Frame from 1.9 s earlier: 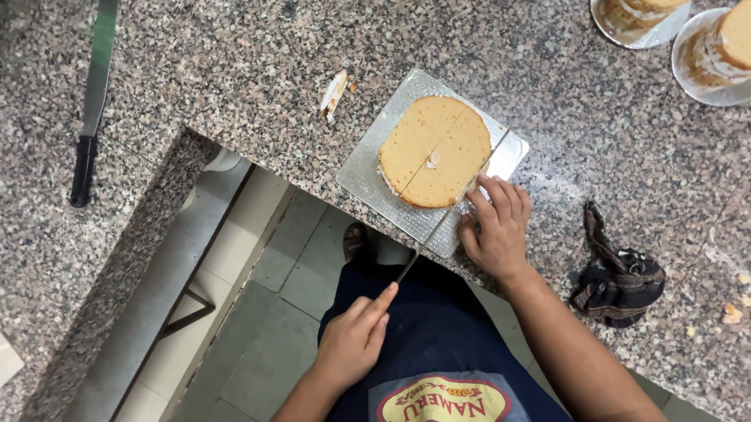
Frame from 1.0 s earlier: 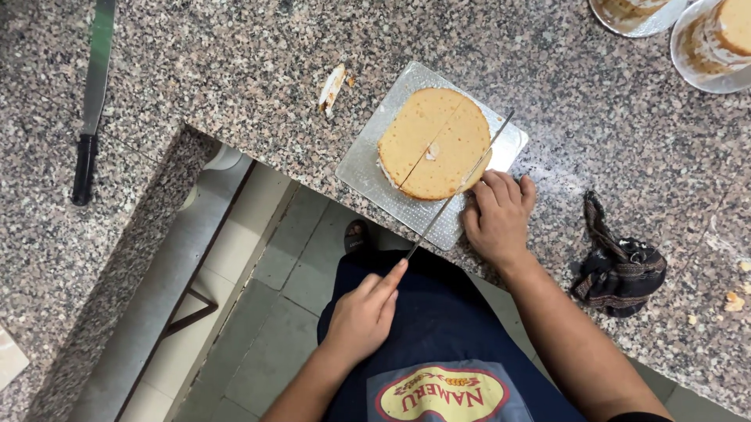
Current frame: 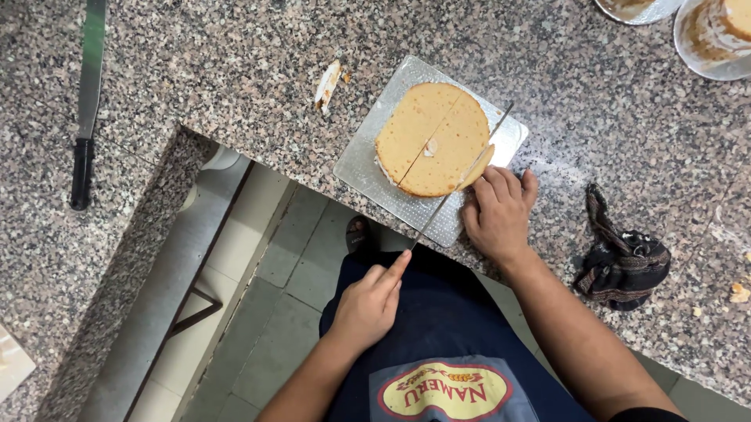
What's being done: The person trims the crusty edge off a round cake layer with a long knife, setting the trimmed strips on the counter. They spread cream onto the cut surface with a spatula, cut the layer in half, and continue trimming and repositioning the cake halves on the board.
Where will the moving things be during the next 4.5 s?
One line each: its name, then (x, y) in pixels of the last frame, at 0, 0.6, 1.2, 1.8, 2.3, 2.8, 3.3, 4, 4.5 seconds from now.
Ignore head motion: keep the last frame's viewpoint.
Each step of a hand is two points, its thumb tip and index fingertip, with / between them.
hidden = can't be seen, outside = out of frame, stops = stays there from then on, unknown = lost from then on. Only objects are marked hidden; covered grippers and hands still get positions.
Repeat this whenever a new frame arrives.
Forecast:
long serrated knife with black handle: (442, 204) (443, 199) (431, 153) (245, 88) (240, 79) (341, 92) (557, 211) (561, 270) (513, 224)
strip of sponge cake with cream filling: (478, 168) (477, 165) (472, 118) (275, 45) (283, 53) stops
dark striped cloth: (622, 263) (622, 263) (622, 263) (622, 263) (622, 263) (622, 263) (601, 230) (570, 248) outside
left hand: (398, 285)/(407, 252) (402, 276)/(411, 242) (374, 255)/(385, 214) (232, 170)/(224, 135) (215, 165)/(213, 131) (271, 198)/(286, 166) (462, 269)/(481, 236) (474, 299)/(514, 276) (433, 289)/(452, 258)
right hand: (472, 201)/(477, 177) (471, 199)/(476, 177) (464, 161)/(466, 132) (291, 89)/(281, 62) (308, 74)/(303, 48) (538, 154)/(551, 138) (594, 248)/(631, 228) (618, 237)/(612, 222) outside

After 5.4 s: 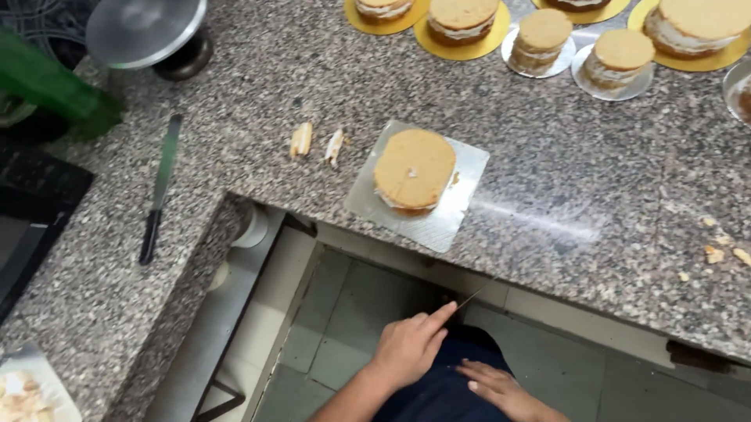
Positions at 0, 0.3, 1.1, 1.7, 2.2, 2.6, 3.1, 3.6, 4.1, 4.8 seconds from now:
long serrated knife with black handle: (464, 302) (366, 276) (366, 225) (370, 221) (370, 224) (373, 227) (383, 230) (390, 231) (393, 232) (375, 222)
round layered sponge cake with a center cut: (414, 170) (414, 170) (414, 170) (417, 181) (420, 182) (427, 185) (436, 188) (443, 189) stops
left hand: (442, 333)/(452, 303) (365, 324)/(358, 293) (349, 279)/(350, 251) (345, 272)/(354, 245) (344, 273)/(355, 248) (348, 276)/(359, 251) (357, 280)/(366, 255) (363, 282)/(372, 257) (365, 284)/(374, 258) (352, 273)/(358, 245)
right hand: (470, 382)/(458, 369) (477, 364)/(478, 349) (459, 259)/(466, 238) (454, 276)/(468, 240) (449, 274)/(462, 239) (446, 272)/(461, 237) (448, 270)/(464, 241) (447, 267)/(461, 244) stops

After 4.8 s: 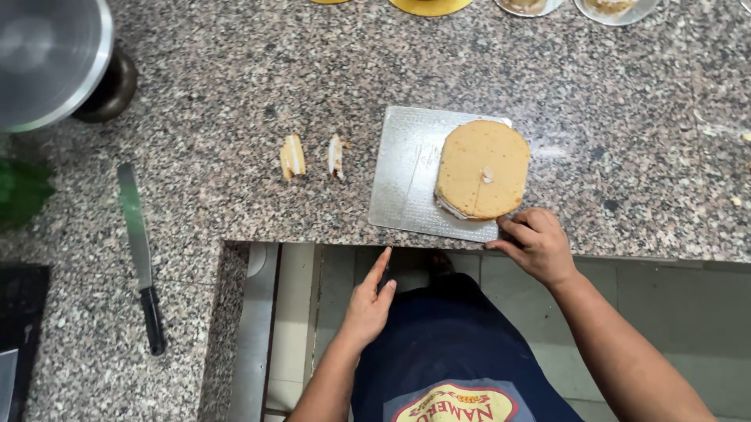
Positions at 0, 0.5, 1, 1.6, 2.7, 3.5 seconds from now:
long serrated knife with black handle: (401, 217) (398, 225) (430, 232) (433, 229) (439, 228) (397, 220)
round layered sponge cake with a center cut: (483, 170) (483, 170) (488, 167) (490, 166) (494, 164) (491, 155)
left hand: (394, 280)/(388, 246) (398, 292)/(390, 257) (423, 295)/(421, 258) (425, 297)/(422, 260) (431, 297)/(428, 259) (401, 284)/(392, 248)

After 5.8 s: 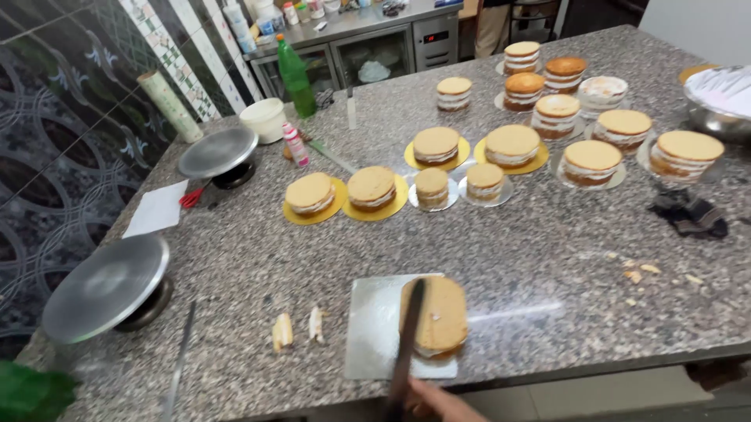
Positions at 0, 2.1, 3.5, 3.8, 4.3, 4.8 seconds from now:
metal icing spatula with black handle: (406, 352) hidden (278, 302) (262, 304) (244, 310) (245, 318)

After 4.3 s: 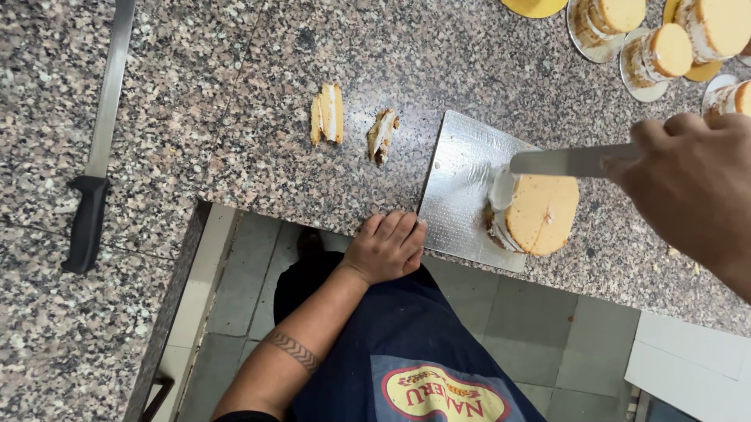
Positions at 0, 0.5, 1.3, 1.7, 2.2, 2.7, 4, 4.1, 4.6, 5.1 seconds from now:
metal icing spatula with black handle: (593, 162) (579, 177) (640, 231) (562, 305) (603, 345) (558, 319) (601, 284) (601, 259) (597, 240) (590, 179)
left hand: (419, 246)/(422, 221) (419, 245)/(421, 219) (420, 235)/(423, 211) (429, 241)/(433, 217) (421, 263)/(426, 231) (418, 257)/(423, 227) (440, 225)/(439, 203) (440, 225)/(439, 202) (437, 228)/(436, 207) (438, 227)/(436, 210)
right hand: (635, 177)/(617, 169) (633, 192)/(606, 176) (646, 266)/(641, 248) (541, 325)/(566, 311) (593, 357)/(614, 337) (545, 332)/(552, 311) (629, 339)/(622, 308) (633, 313)/(625, 274) (669, 260)/(623, 239) (645, 186)/(625, 190)

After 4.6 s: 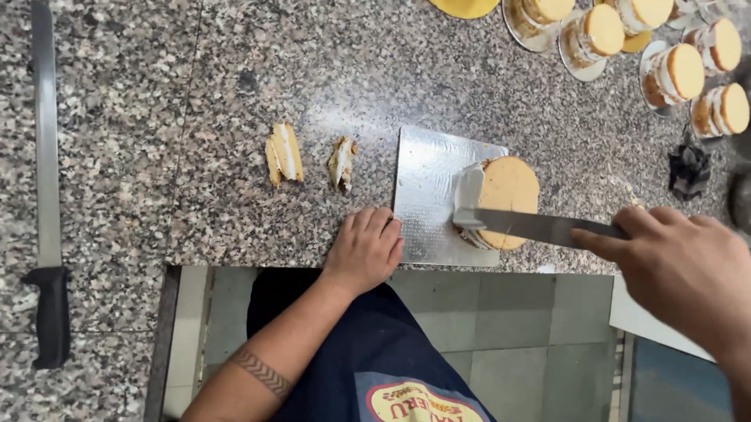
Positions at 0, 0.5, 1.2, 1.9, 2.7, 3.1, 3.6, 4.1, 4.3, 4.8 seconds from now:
metal icing spatula with black handle: (557, 231) (540, 174) (547, 166) (549, 172) (592, 243) (528, 321) (496, 349) (542, 332) (538, 349) (516, 320)
right hand: (626, 243)/(582, 226) (592, 177)/(575, 179) (601, 181)/(573, 169) (599, 187)/(579, 175) (589, 278)/(589, 258) (514, 351)/(530, 332) (500, 365)/(491, 352) (552, 362)/(553, 348) (539, 374)/(532, 355) (509, 355)/(522, 334)

